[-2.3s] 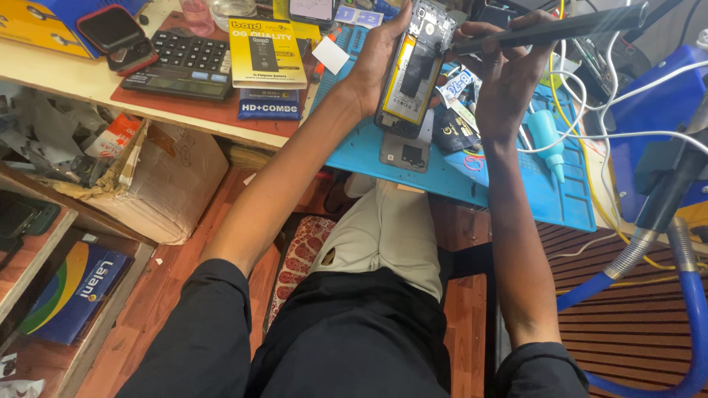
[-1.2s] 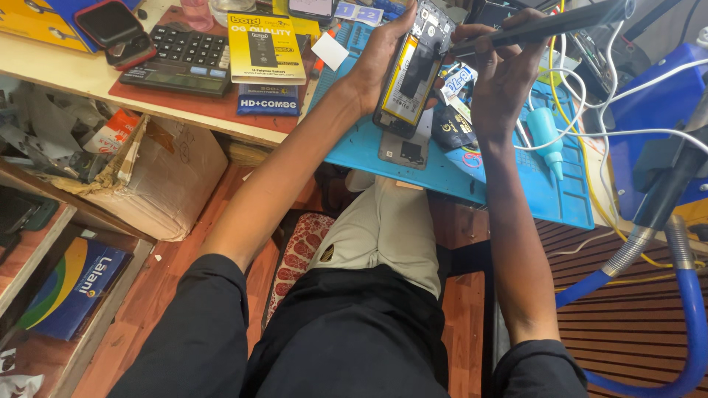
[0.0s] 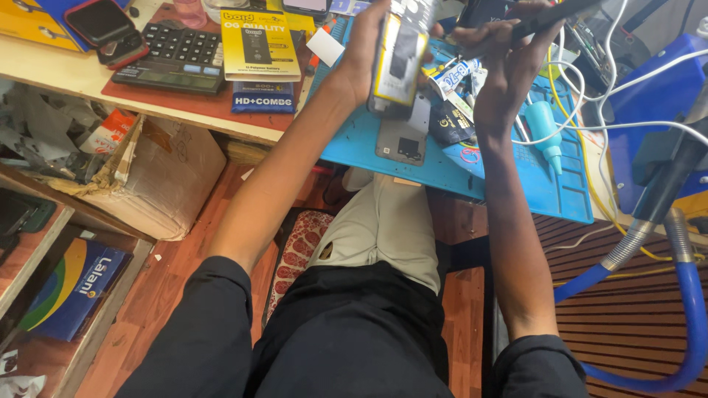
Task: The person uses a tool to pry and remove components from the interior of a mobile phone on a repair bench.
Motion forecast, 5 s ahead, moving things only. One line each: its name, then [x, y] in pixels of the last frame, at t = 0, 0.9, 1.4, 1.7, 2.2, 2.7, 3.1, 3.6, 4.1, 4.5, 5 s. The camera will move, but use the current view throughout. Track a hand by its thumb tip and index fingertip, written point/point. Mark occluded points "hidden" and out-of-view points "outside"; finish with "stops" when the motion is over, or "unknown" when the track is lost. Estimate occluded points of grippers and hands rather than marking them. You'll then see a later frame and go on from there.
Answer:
opened phone with yellow-edged battery: [400, 53] [389, 46] [389, 47] [389, 46] [389, 46] [390, 46] [390, 45] [389, 45] [390, 50] [410, 67] [418, 80]
dark grey electric screwdriver: [542, 19] [415, 85] [414, 85] [413, 89] [413, 96] [413, 88] [415, 87] [414, 95] [408, 105] [483, 34] [498, 36]
left hand: outside/[429, 15] outside/[404, 8] outside/[404, 8] outside/[405, 9] outside/[404, 10] outside/[404, 10] outside/[405, 11] outside/[404, 9] outside/[406, 9] outside/[449, 28] [425, 9]/[469, 26]
right hand: [503, 27]/[535, 0] [420, 123]/[418, 107] [416, 118]/[413, 104] [415, 118]/[420, 104] [416, 123]/[420, 102] [420, 115]/[425, 102] [423, 112]/[422, 97] [419, 121]/[419, 107] [421, 122]/[425, 104] [464, 50]/[467, 44] [475, 42]/[478, 35]

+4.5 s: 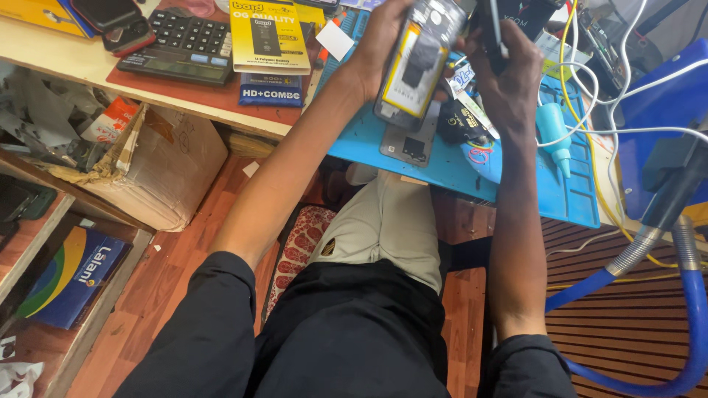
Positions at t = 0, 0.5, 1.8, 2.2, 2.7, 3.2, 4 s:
opened phone with yellow-edged battery: [418, 63] [426, 76] [422, 80] stops
dark grey electric screwdriver: [493, 31] [508, 33] [518, 32] stops
left hand: outside/[459, 25] [436, 4]/[479, 23] [448, 15]/[486, 26] [450, 17]/[489, 28] [440, 9]/[484, 22] stops
right hand: [473, 47]/[477, 42] [484, 40]/[488, 33] [482, 55]/[482, 48] [482, 57]/[484, 48] [480, 57]/[483, 45] [480, 57]/[480, 47] [479, 59]/[480, 40]

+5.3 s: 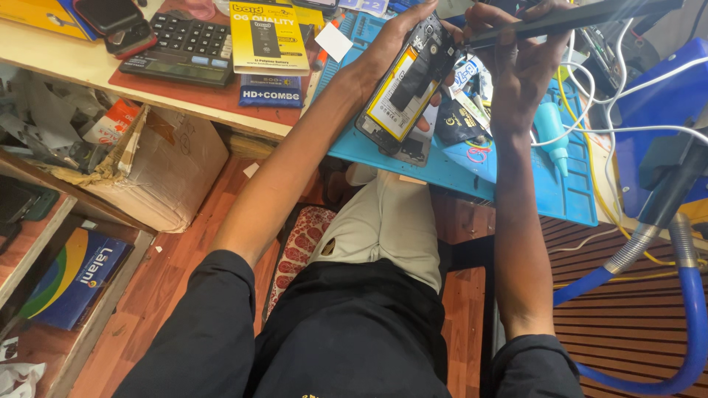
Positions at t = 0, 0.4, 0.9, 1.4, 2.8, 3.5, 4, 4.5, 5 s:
opened phone with yellow-edged battery: [407, 84] [408, 84] [408, 86] [408, 87] [389, 52] [393, 54] [402, 64] [412, 74] [408, 79]
dark grey electric screwdriver: [564, 21] [563, 21] [557, 23] [558, 21] [437, 63] [413, 102] [485, 37] [505, 38] [472, 41]
left hand: outside/[462, 43] outside/[463, 44] [433, 2]/[464, 45] [433, 4]/[460, 46] outside/[411, 21] outside/[420, 21] outside/[447, 28] outside/[481, 24] [427, 4]/[466, 50]
right hand: [506, 25]/[531, 13] [497, 27]/[528, 13] [494, 28]/[522, 17] [495, 32]/[522, 17] [440, 95]/[431, 89] [422, 122]/[429, 105] [460, 50]/[463, 49] [473, 49]/[476, 35] [469, 50]/[473, 39]

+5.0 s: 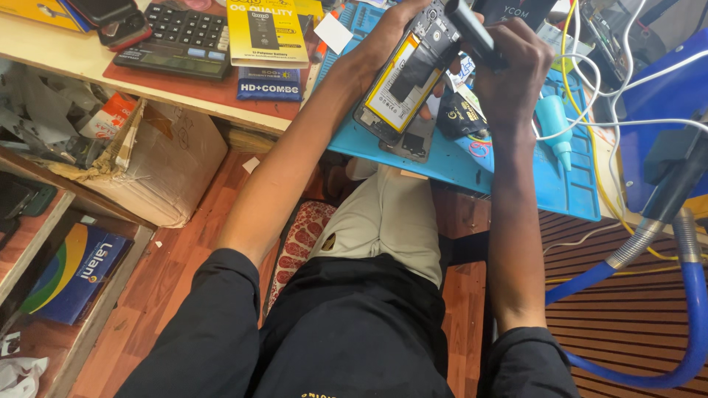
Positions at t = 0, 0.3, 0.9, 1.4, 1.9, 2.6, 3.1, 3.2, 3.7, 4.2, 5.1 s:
dark grey electric screwdriver: [476, 33] [479, 33] [482, 33] [479, 38] [468, 43] [455, 55] [455, 56] [456, 55] [454, 56] [463, 52] [573, 0]
left hand: outside/[469, 42] outside/[466, 42] outside/[461, 29] outside/[453, 40] outside/[472, 19] outside/[471, 24] outside/[473, 21] outside/[470, 20] outside/[472, 18] outside/[474, 18] outside/[466, 16]
right hand: [473, 43]/[477, 31] [467, 48]/[471, 31] [470, 47]/[472, 31] [483, 52]/[480, 34] [486, 59]/[472, 33] [481, 66]/[459, 44] [480, 66]/[458, 43] [480, 61]/[461, 39] [483, 71]/[459, 40] [473, 60]/[465, 31] [545, 13]/outside

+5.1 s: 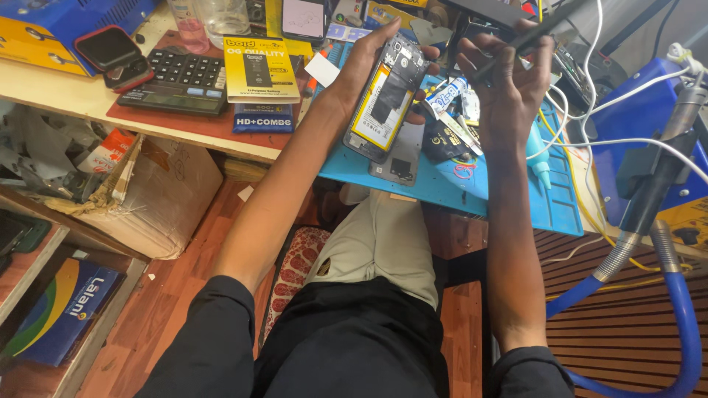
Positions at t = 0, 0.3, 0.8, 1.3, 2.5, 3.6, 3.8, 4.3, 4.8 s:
dark grey electric screwdriver: [529, 39] [548, 52] [530, 54] [528, 53] [514, 61] [512, 58] [513, 58] [513, 58] [478, 41]
left hand: [394, 18]/[438, 54] [397, 20]/[438, 57] [399, 22]/[437, 61] [399, 23]/[439, 59] [399, 20]/[448, 58] [401, 25]/[450, 60] [401, 25]/[450, 60] [402, 24]/[452, 60] [363, 8]/[401, 36]
right hand: [506, 50]/[520, 27] [486, 53]/[512, 42] [471, 57]/[493, 49] [464, 59]/[490, 48] [451, 66]/[471, 58] [449, 67]/[471, 60] [449, 67]/[469, 63] [448, 65]/[469, 57] [453, 86]/[449, 71]

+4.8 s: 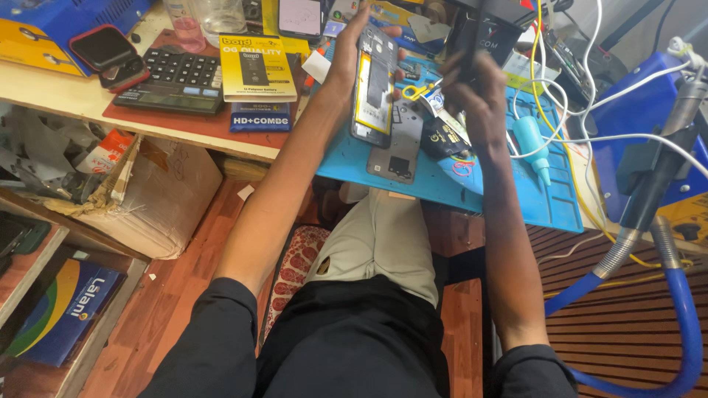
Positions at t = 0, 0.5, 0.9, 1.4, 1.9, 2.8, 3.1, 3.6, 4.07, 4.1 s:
opened phone with yellow-edged battery: [375, 86] [372, 84] [375, 85] [385, 113] [387, 124] [385, 129] stops
dark grey electric screwdriver: [476, 39] [396, 107] [395, 108] [462, 51] [458, 55] [445, 74] [474, 51] [462, 42] stops
left hand: [359, 6]/[398, 34] [363, 10]/[399, 31] [367, 9]/[411, 26] [403, 22]/[442, 70] [419, 39]/[441, 100] [418, 42]/[440, 101] [432, 45]/[436, 123] [435, 105]/[449, 55] [430, 103]/[452, 62] [429, 103]/[451, 60]
right hand: [451, 84]/[447, 69] [398, 130]/[408, 115] [405, 128]/[407, 112] [444, 66]/[448, 63] [434, 75]/[439, 65] [427, 81]/[435, 70] [434, 80]/[438, 73] [441, 74]/[434, 66] [456, 80]/[442, 59] [461, 78]/[443, 56]

